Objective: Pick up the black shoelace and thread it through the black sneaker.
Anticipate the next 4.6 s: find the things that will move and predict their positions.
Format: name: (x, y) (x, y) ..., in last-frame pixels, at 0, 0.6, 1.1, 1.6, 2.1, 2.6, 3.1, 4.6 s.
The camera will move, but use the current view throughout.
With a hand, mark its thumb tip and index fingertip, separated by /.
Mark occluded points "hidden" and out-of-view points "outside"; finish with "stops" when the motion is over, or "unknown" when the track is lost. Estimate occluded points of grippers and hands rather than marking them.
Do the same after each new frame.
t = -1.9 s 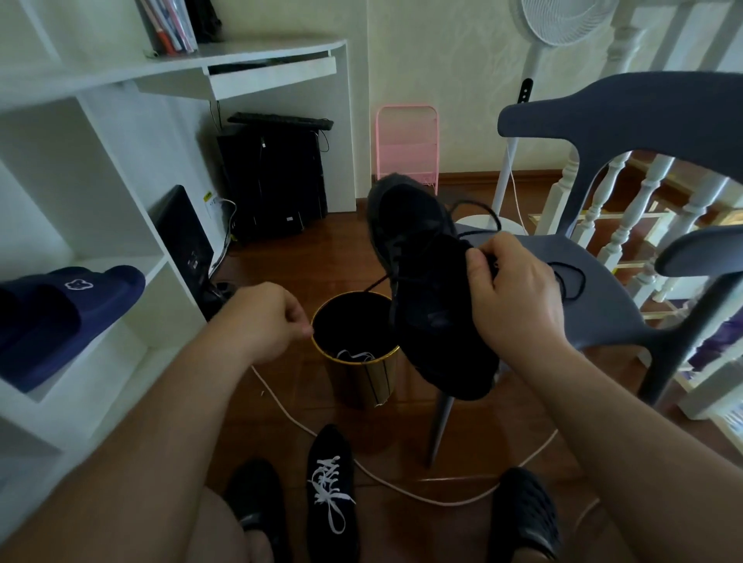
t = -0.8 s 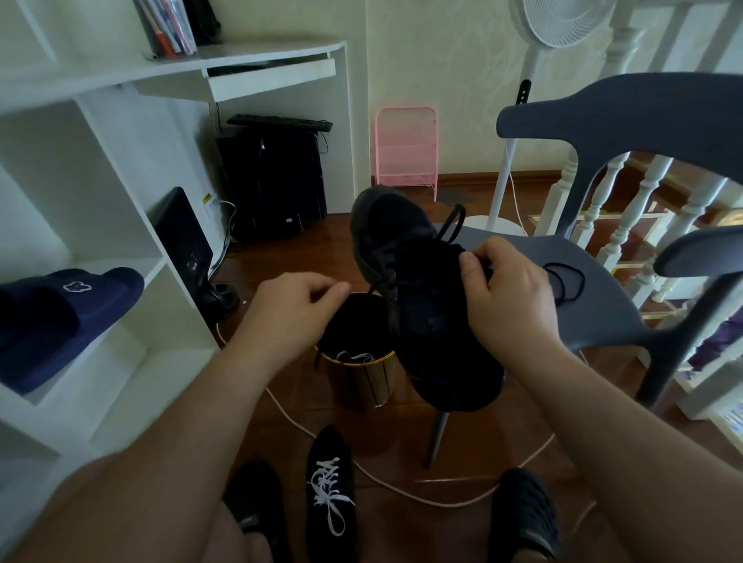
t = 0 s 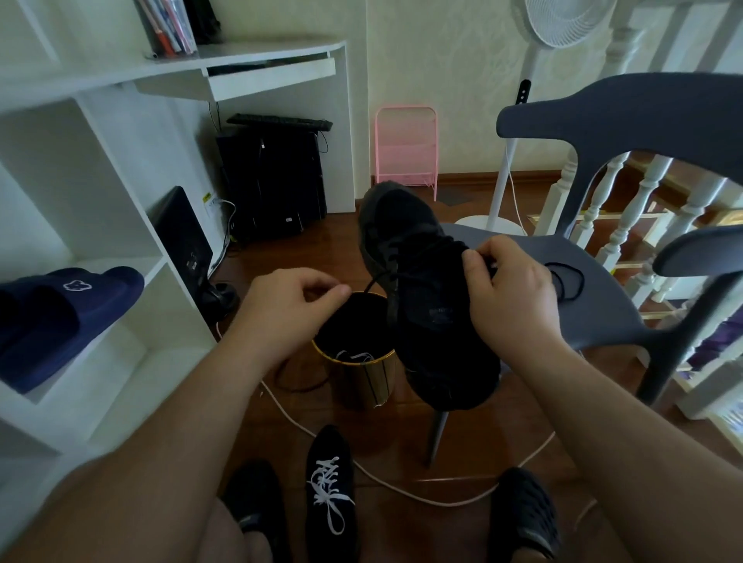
black sneaker: (427, 296) (409, 323) (411, 325) (431, 331) (425, 339) (401, 356) (398, 364) (415, 308)
black shoelace: (371, 283) (362, 296) (366, 282) (404, 276) (420, 300) (408, 295) (400, 304) (459, 278)
left hand: (348, 285)/(342, 289) (358, 290)/(362, 298) (358, 276)/(360, 282) (411, 322)/(397, 271) (411, 318)/(417, 294) (396, 301)/(405, 295) (397, 311)/(399, 297) (378, 295)/(376, 286)
right hand: (471, 249)/(474, 269) (453, 285)/(438, 294) (453, 282)/(435, 282) (459, 268)/(431, 273) (450, 280)/(424, 285) (421, 296)/(402, 307) (407, 302)/(398, 309) (454, 270)/(446, 264)

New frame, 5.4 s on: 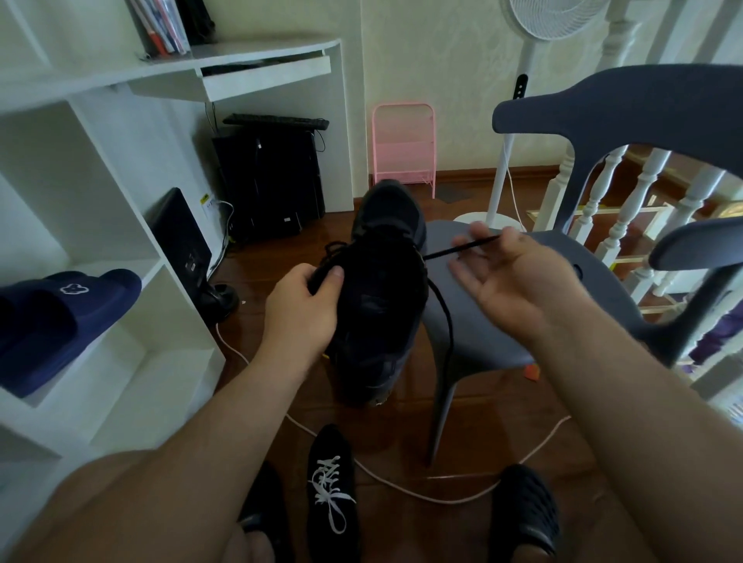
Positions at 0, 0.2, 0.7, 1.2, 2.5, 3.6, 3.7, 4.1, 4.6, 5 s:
black sneaker: (378, 293) (382, 292) (369, 278) (377, 295) (384, 325) (410, 338) (412, 333) (401, 327) (397, 321) (404, 327)
black shoelace: (447, 252) (446, 279) (439, 282) (427, 288) (432, 292) (427, 273) (420, 270) (404, 290) stops
left hand: (334, 265)/(333, 288) (338, 266)/(337, 286) (316, 259)/(320, 270) (332, 267)/(335, 273) (337, 291)/(359, 283) (364, 306)/(378, 298) (363, 304)/(375, 295) (358, 297)/(365, 291) (358, 294)/(363, 289) (364, 296)/(368, 294)
right hand: (499, 233)/(489, 227) (465, 247)/(457, 253) (471, 300)/(480, 313) (427, 284)/(430, 296) (432, 260)/(410, 235) (420, 284)/(413, 271) (429, 267)/(420, 277) (408, 304)/(398, 299) (406, 294)/(406, 291) (410, 288)/(407, 290)

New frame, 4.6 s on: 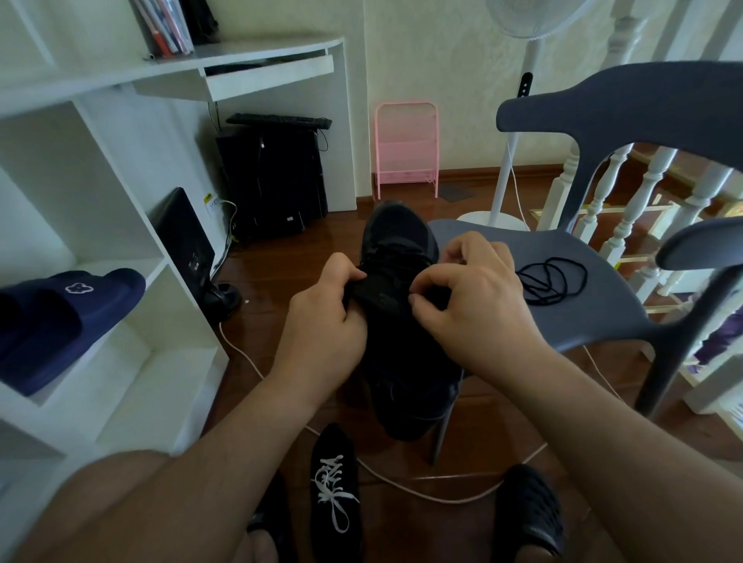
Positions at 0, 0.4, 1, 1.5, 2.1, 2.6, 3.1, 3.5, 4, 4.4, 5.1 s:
black sneaker: (401, 320) (408, 327) (416, 325) (413, 325) (415, 325) (414, 322) (406, 315) (413, 319) (418, 327) (420, 368) (436, 356)
black shoelace: (406, 279) (408, 284) (409, 269) (405, 284) (398, 283) (402, 272) (410, 279) (410, 284) (402, 291) (403, 291) (407, 297)
left hand: (361, 294)/(367, 289) (368, 295)/(371, 294) (382, 296)/(385, 303) (380, 308)/(389, 304) (373, 310)/(385, 304) (364, 302)/(379, 292) (362, 297)/(374, 289) (371, 306)/(383, 291) (370, 309)/(387, 296) (389, 332)/(393, 299) (386, 319)/(409, 308)
right hand: (410, 293)/(410, 290) (414, 287)/(411, 290) (422, 271)/(405, 271) (405, 289)/(410, 292) (407, 290)/(398, 273) (421, 272)/(404, 263) (419, 297)/(414, 290) (411, 291)/(412, 297) (405, 303)/(406, 296) (406, 291)/(407, 292) (414, 296)/(407, 300)

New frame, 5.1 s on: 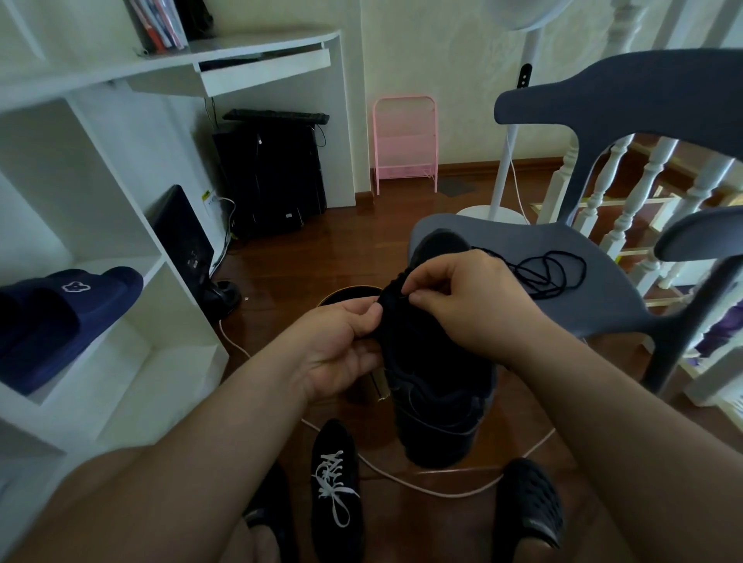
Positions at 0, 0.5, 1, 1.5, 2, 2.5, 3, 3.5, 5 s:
black sneaker: (433, 351) (432, 342) (421, 347) (424, 356) (401, 279) (423, 252) (407, 264) (401, 273) (416, 338)
black shoelace: (403, 291) (400, 300) (400, 303) (400, 298) (351, 256) (331, 244) (337, 265) (324, 247) (311, 277)
left hand: (382, 314)/(405, 303) (392, 321)/(396, 295) (404, 321)/(405, 287) (391, 326)/(394, 294) (359, 280)/(348, 243) (257, 251)/(243, 238) (321, 244)/(367, 268) (362, 257)/(373, 259) (322, 275)/(344, 273)
right hand: (411, 291)/(403, 295) (405, 297)/(402, 302) (410, 301)/(405, 304) (405, 297)/(423, 298) (435, 261)/(459, 288) (482, 238)/(487, 256) (466, 244)/(470, 261) (446, 254)/(462, 274) (440, 286)/(434, 284)

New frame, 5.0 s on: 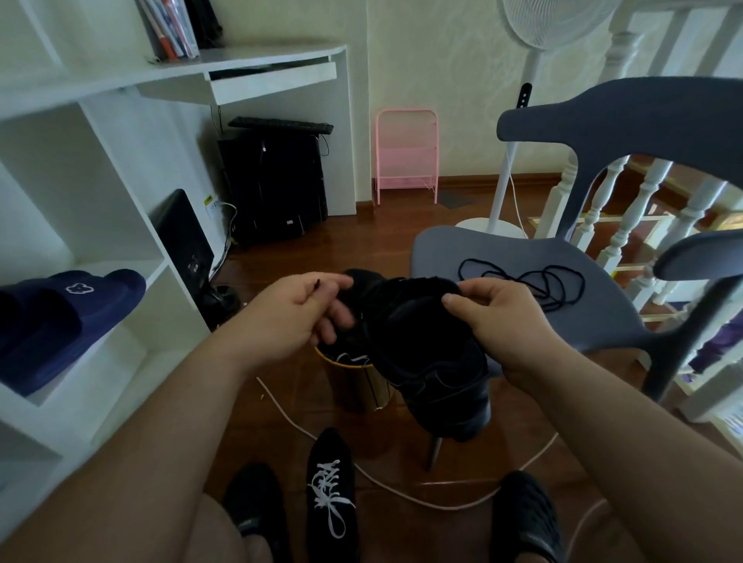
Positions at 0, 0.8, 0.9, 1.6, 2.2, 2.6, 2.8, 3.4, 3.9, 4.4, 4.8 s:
black sneaker: (420, 348) (408, 375) (409, 375) (407, 367) (404, 367) (403, 361) (407, 366) (422, 320) (382, 284) (368, 277) (394, 345)
black shoelace: (318, 286) (405, 311) (412, 307) (406, 300) (404, 304) (406, 302) (402, 306) (468, 272) (433, 296) (443, 273) (456, 332)
left hand: (329, 284)/(351, 282) (407, 313)/(400, 318) (403, 306)/(410, 308) (399, 301)/(403, 297) (400, 310)/(403, 311) (400, 304)/(400, 307) (405, 311)/(393, 301) (398, 293)/(357, 308) (340, 286)/(344, 283) (330, 280)/(312, 276) (356, 328)/(353, 316)
right hand: (445, 297)/(438, 296) (415, 311)/(410, 308) (410, 313)/(405, 307) (415, 306)/(408, 302) (411, 308)/(404, 299) (414, 305)/(403, 292) (409, 319)/(400, 303) (459, 271)/(454, 265) (445, 282)/(428, 275) (508, 240)/(505, 239) (458, 276)/(444, 272)

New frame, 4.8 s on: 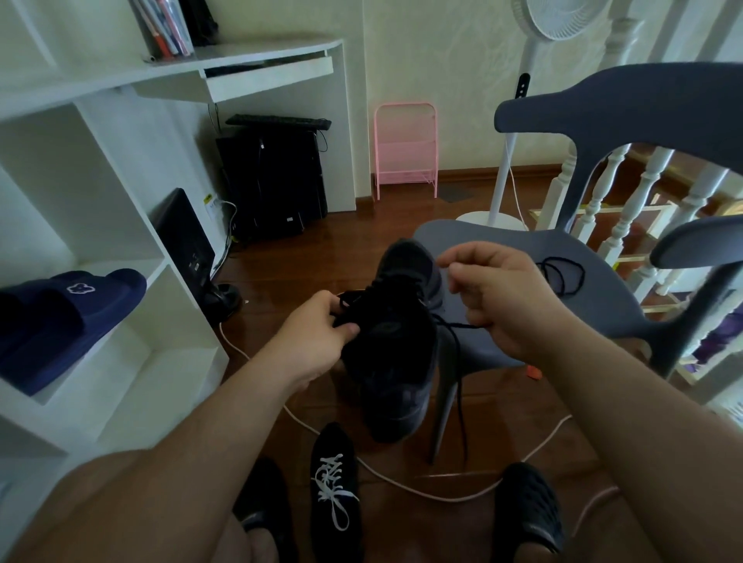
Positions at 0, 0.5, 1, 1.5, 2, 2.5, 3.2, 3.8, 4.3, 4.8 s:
black sneaker: (392, 339) (375, 302) (364, 312) (377, 341) (405, 357) (404, 348) (371, 305) (393, 270) (374, 274) (368, 288)
black shoelace: (453, 324) (426, 316) (443, 290) (457, 282) (377, 307) (366, 305) (388, 238) (309, 261) (327, 291) (322, 305)
left hand: (354, 323)/(351, 311) (334, 287)/(328, 283) (327, 285)/(322, 280) (343, 311)/(341, 297) (368, 321)/(372, 304) (374, 316)/(373, 297) (328, 289)/(323, 283) (248, 261)/(261, 259) (309, 279)/(315, 271) (315, 265)/(341, 274)
right hand: (454, 269)/(440, 264) (436, 318)/(422, 301) (477, 273)/(472, 264) (514, 223)/(501, 208) (381, 304)/(375, 306) (375, 299)/(376, 308) (400, 279)/(426, 291) (441, 254)/(455, 286) (424, 268)/(436, 287) (412, 274)/(425, 298)

